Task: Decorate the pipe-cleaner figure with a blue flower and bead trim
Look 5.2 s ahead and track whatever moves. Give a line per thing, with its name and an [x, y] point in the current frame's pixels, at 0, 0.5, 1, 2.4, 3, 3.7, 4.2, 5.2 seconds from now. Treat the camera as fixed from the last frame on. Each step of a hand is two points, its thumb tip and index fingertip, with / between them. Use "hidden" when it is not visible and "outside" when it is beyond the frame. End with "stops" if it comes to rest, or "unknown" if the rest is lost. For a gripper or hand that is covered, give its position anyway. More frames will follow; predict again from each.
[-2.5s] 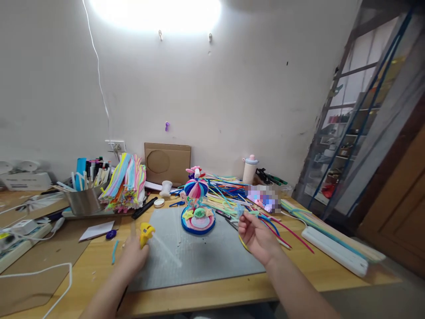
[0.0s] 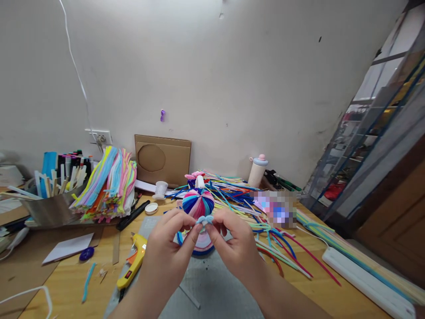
light blue pipe-cleaner flower: [205, 221] [204, 225] [210, 233] [202, 229] [203, 232] [204, 238] [201, 231] [201, 236]
left hand: [200, 225]/[196, 236] [198, 227]/[196, 231] [198, 235]/[199, 237] [192, 232]/[195, 229] [197, 235]/[196, 235] [196, 242]/[195, 251] [193, 236]/[192, 236] [197, 236]/[194, 242]
right hand: [209, 227]/[210, 232] [210, 229]/[206, 232] [217, 236]/[215, 236] [211, 234]/[207, 236] [207, 238]/[205, 240] [211, 240]/[209, 246] [210, 234]/[209, 234] [210, 240]/[207, 244]

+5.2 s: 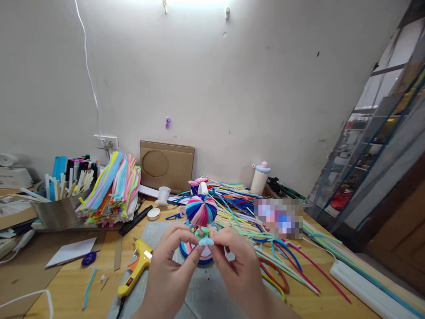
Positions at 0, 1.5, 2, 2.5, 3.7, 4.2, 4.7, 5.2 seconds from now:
light blue pipe-cleaner flower: [206, 242] [210, 182] [207, 186] [208, 189] [208, 194] stops
left hand: [202, 242]/[198, 247] [212, 181]/[201, 189] [205, 198]/[204, 185] [209, 196]/[208, 189] [210, 198]/[209, 191] stops
right hand: [214, 246]/[212, 250] [212, 182]/[216, 188] [211, 183]/[216, 190] [212, 185]/[215, 190] [210, 187]/[214, 197] [210, 195]/[208, 194] [209, 195]/[209, 196] [212, 191]/[210, 193]

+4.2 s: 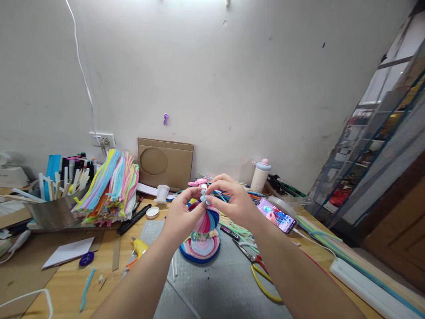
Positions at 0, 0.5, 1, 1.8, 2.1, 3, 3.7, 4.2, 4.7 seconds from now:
left hand: [209, 200]/[207, 191] [208, 202]/[207, 192] [206, 200]/[206, 192] [199, 198]/[198, 185] [206, 199]/[205, 187] [209, 196]/[206, 187] [208, 197]/[205, 187] [208, 196]/[201, 183] [204, 198]/[197, 186]
right hand: [209, 197]/[206, 195] [207, 196]/[207, 198] [211, 192]/[209, 194] [214, 197]/[209, 189] [210, 196]/[203, 191] [215, 187]/[211, 186] [206, 191]/[207, 192] [206, 191]/[208, 194] [223, 179]/[219, 181]

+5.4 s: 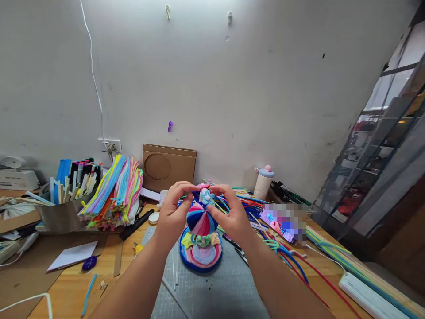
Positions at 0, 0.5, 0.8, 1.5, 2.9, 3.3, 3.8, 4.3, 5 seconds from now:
left hand: [192, 194]/[199, 191] [207, 204]/[209, 204] [208, 204]/[211, 207] [207, 207]/[211, 211] [207, 205]/[211, 207] [204, 205]/[207, 204] [188, 200]/[186, 193] [206, 204]/[205, 202] [208, 205]/[212, 208]
right hand: [211, 205]/[211, 190] [210, 196]/[207, 197] [210, 197]/[208, 199] [209, 199]/[210, 202] [208, 197]/[209, 201] [219, 192]/[213, 195] [240, 193]/[234, 198] [210, 197]/[208, 196] [209, 196]/[209, 198]

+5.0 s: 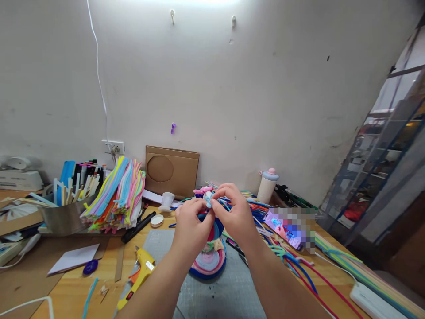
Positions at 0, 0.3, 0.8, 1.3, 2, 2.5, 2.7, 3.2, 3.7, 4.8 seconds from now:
yellow hot glue gun: [141, 270] [141, 270] [141, 270] [141, 270] [141, 270] [141, 270] [141, 270] [146, 273] [157, 283] [155, 279]
long translucent glue stick: [180, 309] [180, 309] [180, 309] [180, 309] [180, 309] [180, 309] [180, 309] [175, 300] [188, 297] outside
left hand: [213, 209]/[217, 212] [211, 208]/[214, 210] [210, 209]/[215, 213] [211, 209]/[214, 214] [169, 231]/[167, 221] [182, 313]/[188, 297] [171, 299]/[175, 282] [142, 292]/[135, 290] outside/[147, 312] [151, 311]/[144, 307]
right hand: [214, 200]/[215, 202] [214, 200]/[214, 201] [213, 201]/[215, 205] [213, 201]/[215, 206] [256, 220]/[260, 220] unknown

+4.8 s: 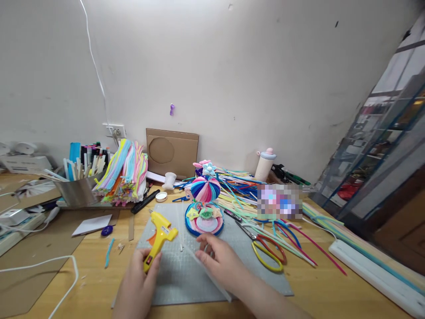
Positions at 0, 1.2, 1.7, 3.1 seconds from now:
yellow hot glue gun: [161, 235] [159, 225] stops
long translucent glue stick: [206, 270] [169, 235] stops
left hand: [159, 256]/[153, 255] [191, 268]/[192, 245] [193, 255]/[195, 238] [194, 228]/[188, 212]
right hand: [198, 254]/[197, 246] [329, 206]/[339, 200] [226, 226]/[222, 225] [226, 211]/[219, 208]

